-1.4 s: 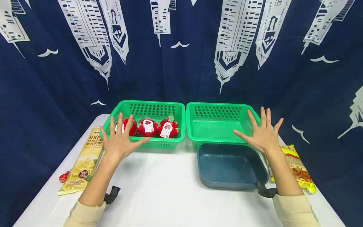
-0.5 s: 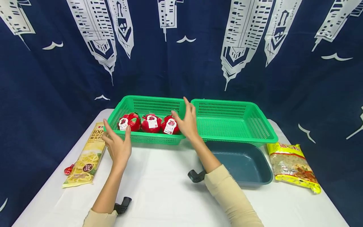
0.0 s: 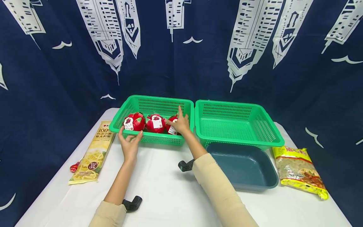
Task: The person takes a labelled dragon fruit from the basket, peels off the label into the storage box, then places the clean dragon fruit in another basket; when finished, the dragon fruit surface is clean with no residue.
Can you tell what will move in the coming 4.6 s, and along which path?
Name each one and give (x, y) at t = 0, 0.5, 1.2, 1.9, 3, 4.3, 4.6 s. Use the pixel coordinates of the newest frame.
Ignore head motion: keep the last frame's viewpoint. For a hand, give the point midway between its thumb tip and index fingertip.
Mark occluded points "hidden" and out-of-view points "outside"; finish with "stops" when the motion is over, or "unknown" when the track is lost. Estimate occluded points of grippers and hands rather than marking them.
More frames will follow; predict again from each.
red dragon fruit: (173, 124) (175, 124) (179, 111) (175, 177) (174, 167) (169, 158) (169, 159)
white fruit label sticker: (173, 129) (173, 129) (180, 117) (183, 181) (183, 167) (177, 159) (176, 159)
left hand: (136, 129) (137, 129) (138, 129) (141, 130) (142, 128) (175, 158) (175, 158)
right hand: (176, 112) (176, 117) (179, 106) (170, 177) (185, 168) (187, 154) (187, 154)

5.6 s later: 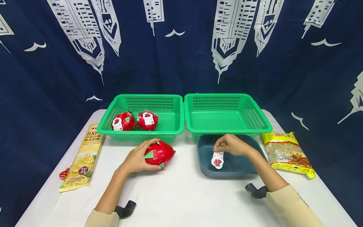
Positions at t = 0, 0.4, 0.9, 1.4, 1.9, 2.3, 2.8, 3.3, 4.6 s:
red dragon fruit: (159, 154) (159, 154) (158, 154) (154, 157) (179, 145) (228, 90) (234, 109) (237, 115) (237, 117)
right hand: (218, 149) (214, 152) (215, 155) (217, 157) (256, 115) (267, 121) (268, 123) unknown

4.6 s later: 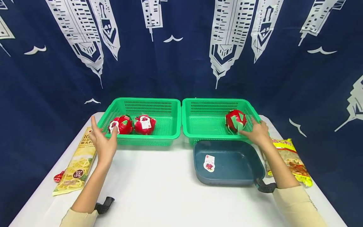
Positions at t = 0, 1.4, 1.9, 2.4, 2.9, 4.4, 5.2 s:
red dragon fruit: (145, 124) (144, 122) (162, 145) (157, 171) (155, 163) stops
white fruit label sticker: (145, 122) (146, 116) (170, 148) (163, 171) (163, 164) (169, 163) (221, 165)
left hand: (110, 120) (124, 134) (125, 133) (125, 134) (140, 137) (162, 161) (162, 162)

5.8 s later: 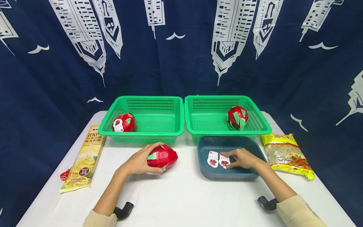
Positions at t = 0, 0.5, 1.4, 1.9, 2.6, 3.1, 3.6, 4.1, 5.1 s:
red dragon fruit: (161, 158) (168, 154) (219, 110) (220, 116) stops
red dragon fruit: (125, 123) (125, 123) (125, 123) (125, 123) (125, 123) (125, 123) (122, 124) (133, 108) (164, 172)
white fruit label sticker: (118, 125) (118, 125) (118, 125) (118, 125) (118, 125) (118, 125) (116, 127) (130, 112) (168, 180)
left hand: (167, 157) (171, 149) (222, 106) (221, 112) (106, 113) (116, 131) (119, 132) stops
right hand: (227, 161) (242, 132) (263, 124) (263, 124) (220, 111) (136, 99) (120, 119) (135, 106) (168, 165)

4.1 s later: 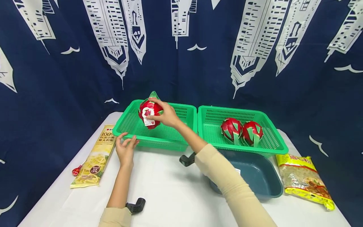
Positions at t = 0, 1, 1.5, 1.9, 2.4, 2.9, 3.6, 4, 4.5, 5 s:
red dragon fruit: (151, 112) (175, 179) (173, 177) (170, 175) (172, 174) (173, 174) (175, 174) (174, 174) (171, 179) hidden
white fruit label sticker: (148, 116) (178, 188) (181, 181) (180, 175) (180, 175) (187, 175) (248, 177) stops
left hand: (135, 134) (135, 134) (132, 132) (177, 168) (182, 173) (182, 173) (182, 173) (182, 172) (175, 173) unknown
right hand: (153, 111) (180, 173) (188, 176) (188, 168) (191, 170) (205, 168) (250, 171) (249, 173) unknown

